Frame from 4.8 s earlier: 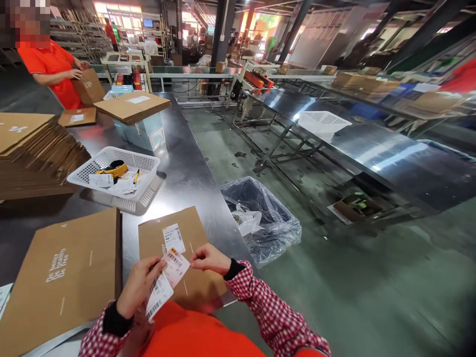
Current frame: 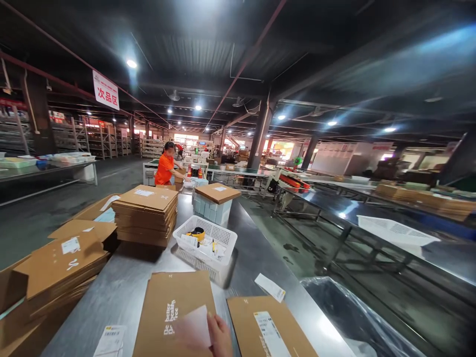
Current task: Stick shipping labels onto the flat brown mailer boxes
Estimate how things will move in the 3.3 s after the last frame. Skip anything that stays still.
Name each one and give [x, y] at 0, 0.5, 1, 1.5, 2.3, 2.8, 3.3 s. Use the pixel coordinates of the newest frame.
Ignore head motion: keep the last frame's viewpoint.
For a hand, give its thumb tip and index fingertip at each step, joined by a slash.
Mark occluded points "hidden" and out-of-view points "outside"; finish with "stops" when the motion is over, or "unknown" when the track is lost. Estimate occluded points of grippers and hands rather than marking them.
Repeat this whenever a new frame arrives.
flat brown mailer box: [177, 309] [177, 309] [177, 309] [177, 309] [182, 335] outside [269, 356]
white shipping label: hidden hidden [180, 302] [179, 299] [194, 301] [263, 335] [257, 329]

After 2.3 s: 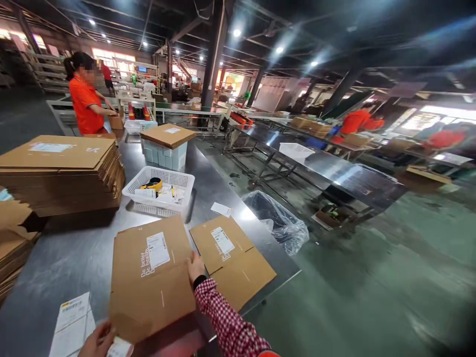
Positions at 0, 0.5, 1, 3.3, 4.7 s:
strip of shipping labels: [120, 348] outside outside outside [137, 337]
flat brown mailer box: [152, 275] [225, 271] [225, 266] hidden hidden
flat brown mailer box: hidden [150, 277] [150, 277] hidden [222, 256]
white shipping label: [158, 249] [219, 250] [215, 252] hidden hidden
white shipping label: hidden [136, 345] [137, 339] hidden [214, 241]
left hand: [116, 325]/[117, 324] [121, 310]/[118, 331] [125, 331]/[123, 318] [123, 329]/[125, 344] [124, 325]/[130, 334]
right hand: [190, 259]/[190, 252] [219, 242]/[219, 238] [137, 324]/[140, 322] unknown

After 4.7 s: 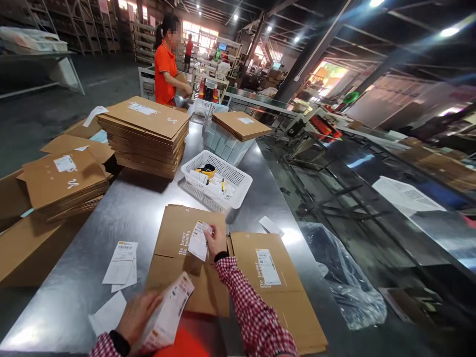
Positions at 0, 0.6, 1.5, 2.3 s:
strip of shipping labels: [170, 312] [169, 311] [175, 339] [173, 323]
flat brown mailer box: [190, 260] [190, 260] [280, 302] [279, 298]
white shipping label: [199, 240] [192, 237] [273, 275] [270, 274]
white shipping label: hidden hidden [178, 326] [176, 307]
left hand: [162, 295]/[163, 303] [165, 296]/[170, 295] [173, 325]/[175, 316] [174, 291]/[171, 284]
right hand: [205, 232]/[204, 229] [188, 236]/[190, 224] [260, 279]/[259, 264] [182, 288]/[181, 290]

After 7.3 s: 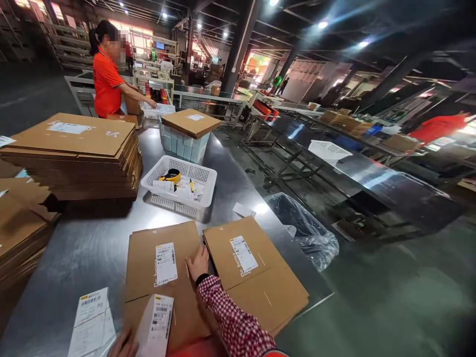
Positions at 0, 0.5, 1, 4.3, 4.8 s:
flat brown mailer box: [167, 285] [190, 288] [257, 283] hidden hidden
white shipping label: [165, 263] [187, 261] [234, 264] hidden hidden
white shipping label: hidden hidden [162, 351] [242, 251] [242, 251]
right hand: [190, 258]/[199, 244] [224, 256]/[220, 240] [170, 350]/[166, 324] unknown

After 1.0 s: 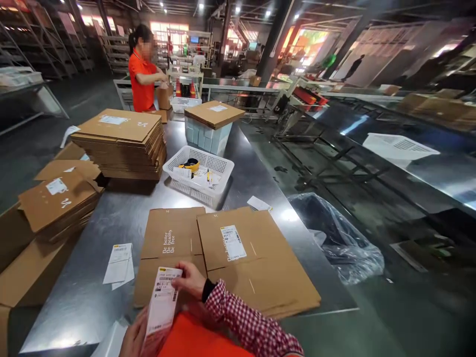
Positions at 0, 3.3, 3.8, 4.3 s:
strip of shipping labels: [161, 309] hidden [148, 300] [154, 303]
white shipping label: [164, 293] [250, 240] stops
white shipping label: hidden hidden [148, 292] [165, 237]

